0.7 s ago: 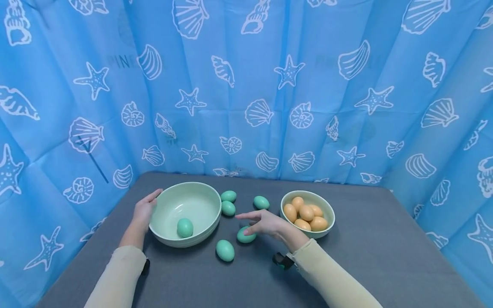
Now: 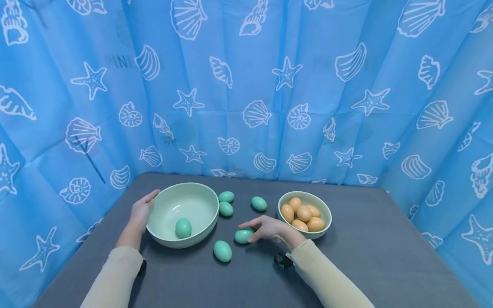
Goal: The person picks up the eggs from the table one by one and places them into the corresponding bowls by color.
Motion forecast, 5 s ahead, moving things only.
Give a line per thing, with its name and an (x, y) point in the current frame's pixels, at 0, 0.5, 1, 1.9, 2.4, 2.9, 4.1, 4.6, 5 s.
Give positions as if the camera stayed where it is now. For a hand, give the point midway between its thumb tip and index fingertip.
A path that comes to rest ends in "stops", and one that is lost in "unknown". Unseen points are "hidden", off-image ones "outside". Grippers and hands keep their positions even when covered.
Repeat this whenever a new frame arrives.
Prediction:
green egg: (244, 235) (245, 235) (244, 235) (241, 227) (231, 215) (219, 207) (194, 204) (190, 204) (185, 205)
right hand: (248, 235) (249, 235) (247, 234) (245, 226) (236, 212) (225, 203) (201, 200) (196, 200) (190, 202)

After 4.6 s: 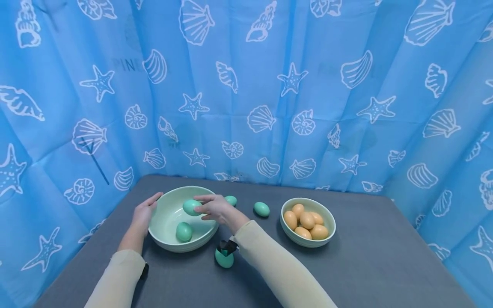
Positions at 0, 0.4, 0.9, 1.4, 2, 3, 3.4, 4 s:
green egg: (193, 207) (188, 208) (190, 216) stops
right hand: (199, 203) (193, 205) (193, 211) (193, 214) (195, 215) (213, 201) (220, 202) (226, 222)

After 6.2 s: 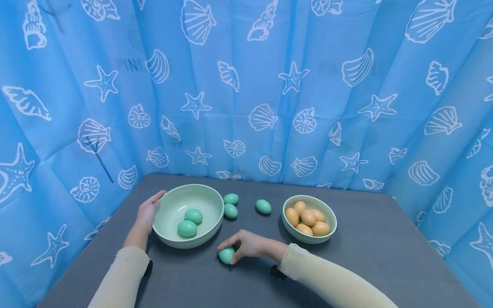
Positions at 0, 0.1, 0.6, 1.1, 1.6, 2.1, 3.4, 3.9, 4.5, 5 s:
green egg: (226, 254) (226, 254) (224, 249) (220, 243) (217, 234) (215, 225) (202, 208) (202, 204) (200, 207) (198, 211)
right hand: (229, 256) (229, 256) (226, 249) (223, 243) (220, 233) (218, 223) (203, 207) (203, 202) (202, 205) (199, 211)

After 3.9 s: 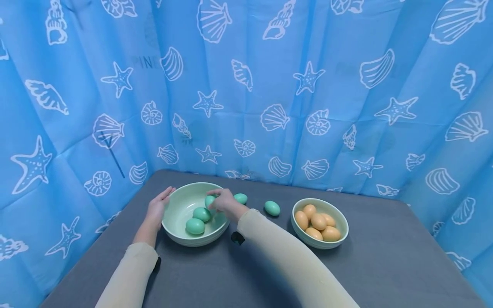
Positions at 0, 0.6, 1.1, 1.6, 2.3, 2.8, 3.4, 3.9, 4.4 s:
right hand: (212, 201) (211, 204) (208, 210) (209, 208) (217, 200) (236, 194) (266, 195) (273, 203) (273, 207)

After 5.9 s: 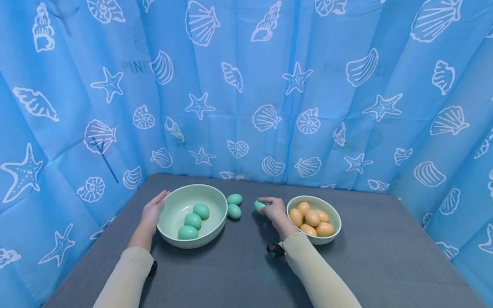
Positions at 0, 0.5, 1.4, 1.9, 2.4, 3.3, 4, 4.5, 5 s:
green egg: (260, 206) (257, 204) (235, 202) (222, 205) (208, 216) (201, 230) stops
right hand: (264, 206) (260, 204) (240, 201) (226, 206) (213, 216) (205, 231) (206, 232) (208, 223) (221, 205)

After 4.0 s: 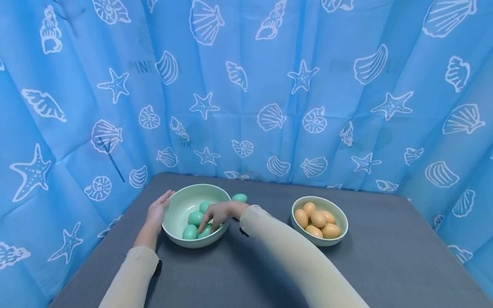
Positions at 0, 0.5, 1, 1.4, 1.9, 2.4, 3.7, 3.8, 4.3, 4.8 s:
right hand: (210, 232) (212, 223) (225, 206) (241, 194) (245, 203) (241, 210) (244, 210) (244, 210) (247, 211) (246, 203)

